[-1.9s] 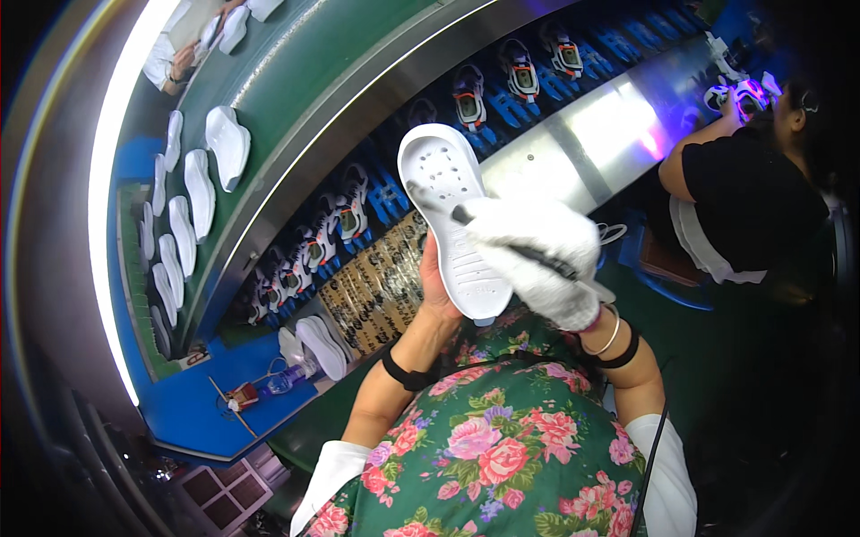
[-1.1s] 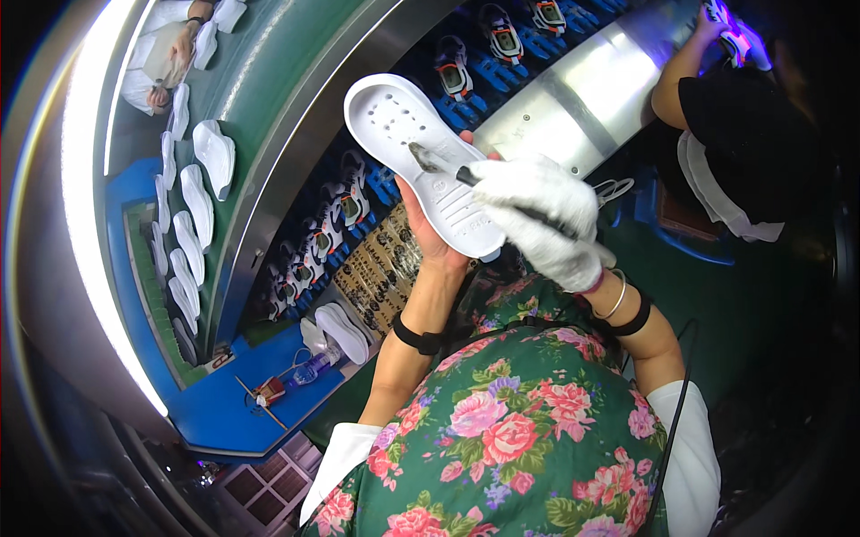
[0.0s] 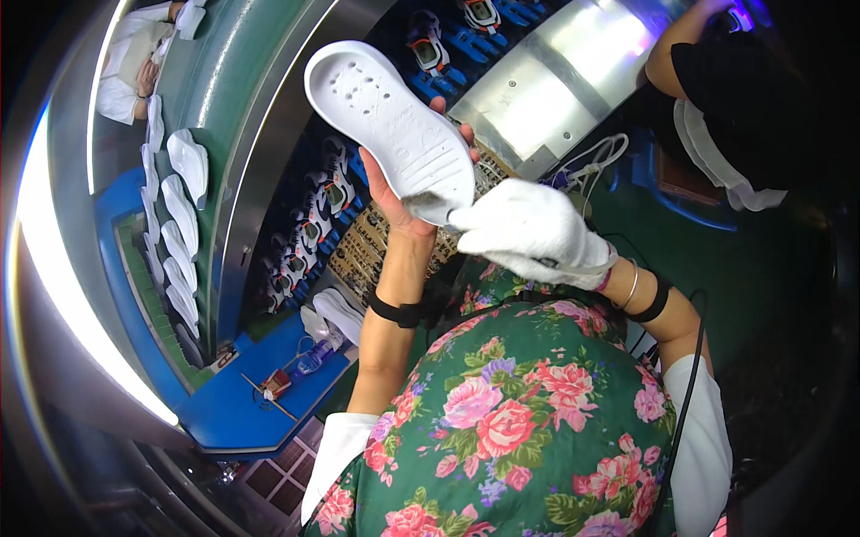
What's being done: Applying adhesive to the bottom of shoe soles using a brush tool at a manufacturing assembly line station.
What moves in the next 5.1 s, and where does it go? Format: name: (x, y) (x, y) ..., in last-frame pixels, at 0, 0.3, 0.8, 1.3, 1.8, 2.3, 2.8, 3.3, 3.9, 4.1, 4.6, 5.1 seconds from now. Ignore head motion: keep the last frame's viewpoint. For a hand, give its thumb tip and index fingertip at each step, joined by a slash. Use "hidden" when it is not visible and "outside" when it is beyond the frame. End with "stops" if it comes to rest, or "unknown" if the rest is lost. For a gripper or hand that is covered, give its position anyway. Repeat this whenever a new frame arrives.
adhesive brush with tube: (481, 231) (487, 238) (492, 232) (511, 205) (547, 84) (519, 198) (595, 166) (600, 146) (575, 147) (583, 143) (582, 138) (588, 144)
white shoe sole: (396, 129) (402, 127) (446, 122) (442, 110) (475, 145) (443, 114) (431, 102) (326, 74) (234, 19) stops
left hand: (350, 151)/(407, 97) (349, 152)/(434, 100) (377, 132)/(467, 107) (383, 114)/(466, 89) (419, 139)/(489, 125) (393, 122)/(458, 97) (366, 121)/(441, 84) (237, 134)/(332, 35) (237, 46)/(285, 6) (186, 48)/(212, 29) (218, 29)/(210, 35) outside
right hand: (484, 248)/(472, 241) (487, 252)/(478, 244) (504, 264)/(482, 257) (500, 225)/(497, 215) (537, 108)/(522, 86) (517, 216)/(513, 203) (609, 172)/(607, 155) (610, 152)/(609, 133) (584, 152)/(580, 139) (587, 148)/(583, 134) (588, 140)/(582, 129) (583, 144)/(575, 133)

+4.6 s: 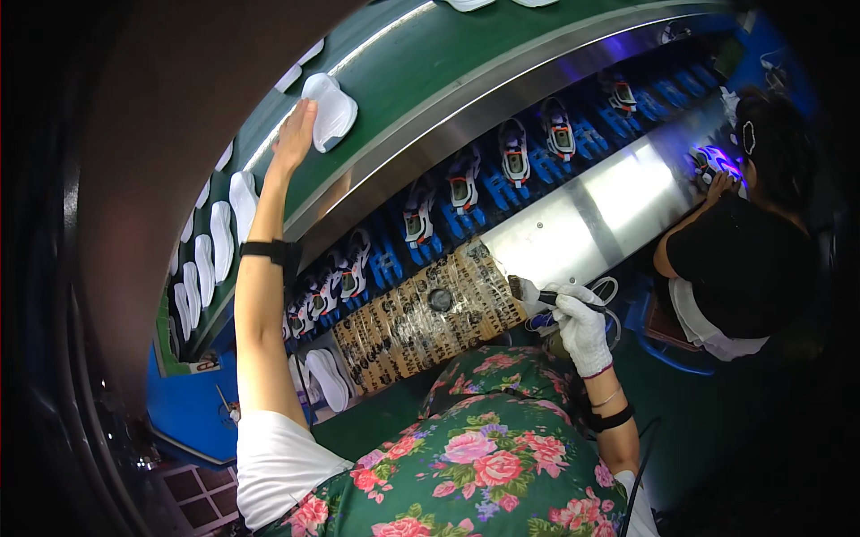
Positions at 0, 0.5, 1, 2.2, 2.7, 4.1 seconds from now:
adhesive brush with tube: (559, 299) (562, 306) (570, 301) (515, 289) (503, 317) (499, 367)
white shoe sole: hidden outside (438, 5) (490, 303) (484, 313) (460, 286)
left hand: (312, 103)/(303, 98) (488, 32)/outside (397, 6)/(403, 12) (434, 280)/(496, 252) (433, 292)/(494, 265) (395, 271)/(481, 281)
right hand: (564, 302)/(561, 292) (557, 305)/(554, 295) (564, 304)/(562, 291) (511, 308)/(506, 286) (497, 335)/(492, 319) (491, 374)/(485, 367)

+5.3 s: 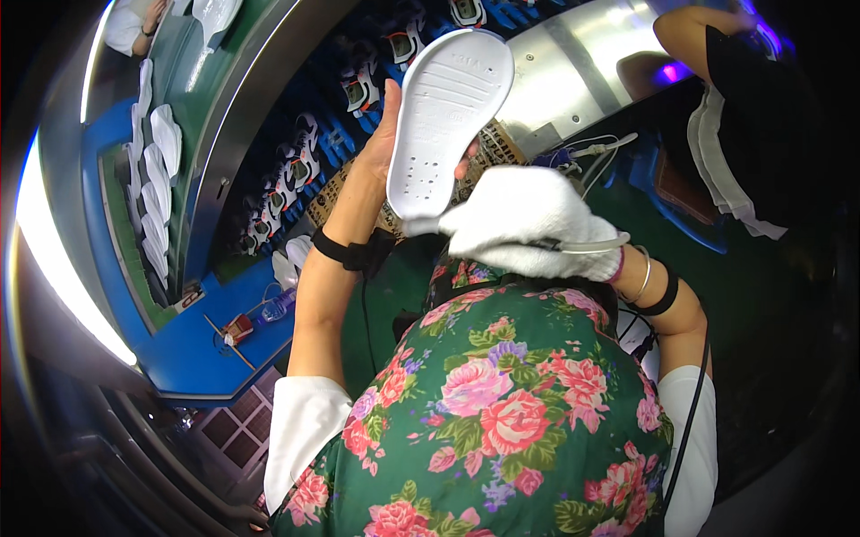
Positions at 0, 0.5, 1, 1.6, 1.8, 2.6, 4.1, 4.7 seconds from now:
adhesive brush with tube: (481, 232) (520, 128) (519, 139) (498, 109) (514, 102) (545, 121) (528, 221) (529, 205)
white shoe sole: (441, 124) (461, 135) (451, 112) (478, 106) (471, 113) (451, 78) (455, 71) (480, 60)
left hand: (371, 80)/(480, 102) (443, 112)/(476, 100) (385, 126)/(458, 88) (429, 116)/(494, 93) (419, 120)/(489, 96) (403, 85)/(477, 47) (388, 82)/(481, 49) (408, 60)/(499, 41)
right hand: (478, 251)/(463, 242) (515, 139)/(507, 123) (511, 155)/(507, 137) (497, 129)/(469, 99) (513, 130)/(503, 103) (543, 154)/(536, 131) (524, 234)/(519, 224) (530, 229)/(522, 212)

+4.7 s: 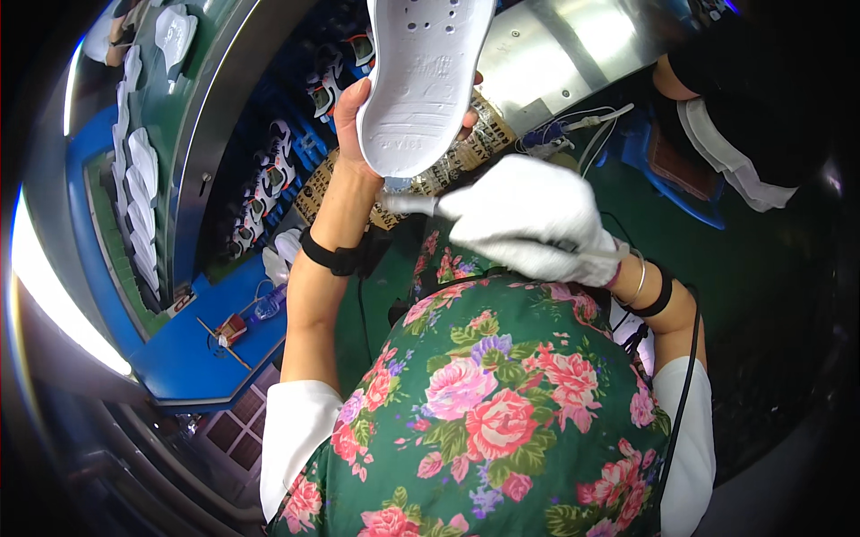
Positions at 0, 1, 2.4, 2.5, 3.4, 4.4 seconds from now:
adhesive brush with tube: (473, 217) (506, 123) (569, 107) (573, 111) (491, 66) (480, 67)
white shoe sole: (421, 67) (425, 81) outside stops
left hand: (346, 76)/(443, 42) (363, 92)/(437, 64) unknown
right hand: (476, 240)/(464, 227) (489, 123)/(474, 106) (568, 113)/(562, 97) (570, 115)/(564, 98) (488, 81)/(480, 53) (487, 114)/(463, 85)

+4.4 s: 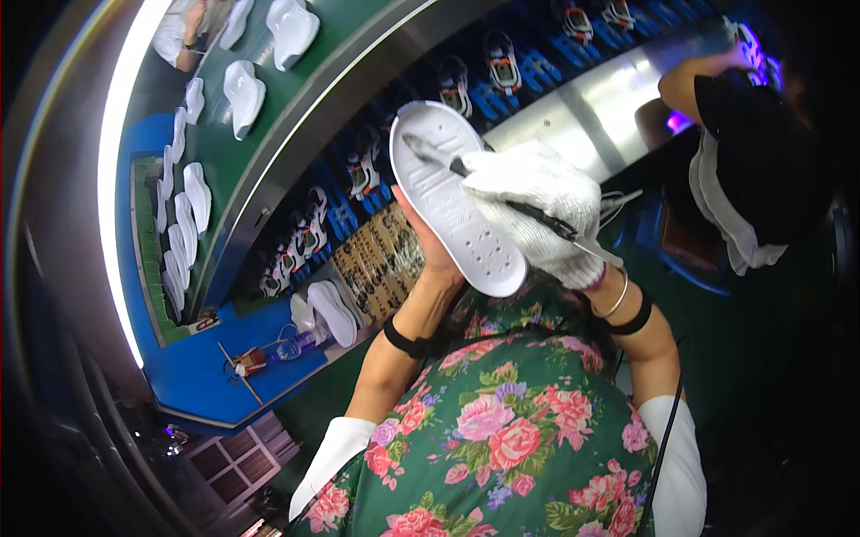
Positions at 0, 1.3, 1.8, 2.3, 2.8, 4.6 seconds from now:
adhesive brush with tube: (484, 181) (519, 258) (526, 246) (518, 275) (551, 188) (542, 170)
white shoe sole: (454, 199) (430, 178) (441, 166) (479, 181) (485, 184) (492, 154)
left hand: (389, 192)/(443, 151) (360, 186)/(454, 155) (366, 162)/(459, 133) (412, 140)/(509, 157) (440, 151)/(508, 156) (460, 158)/(520, 138)
right hand: (487, 215)/(472, 194) (513, 269)/(506, 257) (520, 262)/(512, 250) (508, 291)/(495, 282) (548, 199)/(541, 184) (552, 190)/(543, 171)

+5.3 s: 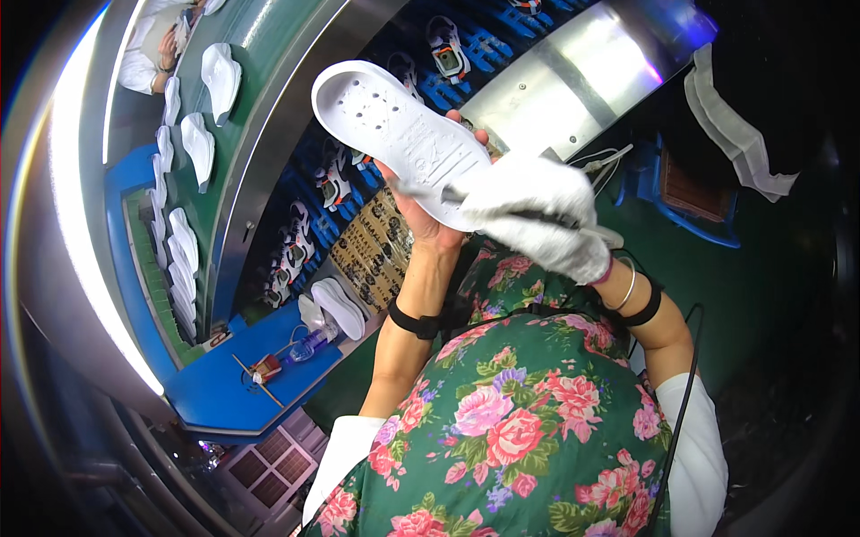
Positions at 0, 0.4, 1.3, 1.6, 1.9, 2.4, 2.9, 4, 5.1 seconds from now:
adhesive brush with tube: (511, 209) (499, 211) (500, 244) (507, 200) (503, 250) (526, 212) (552, 143) (569, 158) (599, 139)
white shoe sole: (406, 142) (407, 136) (420, 120) (450, 120) (457, 121) (463, 108) (486, 111) (262, 10) (257, 19)
left hand: (366, 164)/(437, 110) (366, 155)/(436, 106) (368, 140)/(449, 97) (382, 132)/(475, 101) (391, 129)/(487, 102) (393, 112)/(496, 83) (429, 111)/(497, 96) (255, 44)/outside outside
right hand: (483, 217)/(475, 196) (497, 230)/(492, 217) (504, 248)/(503, 244) (513, 223)/(499, 210) (505, 270)/(497, 259) (518, 239)/(512, 224) (555, 146)/(544, 127) (567, 164)/(560, 150) (595, 141)/(589, 132)

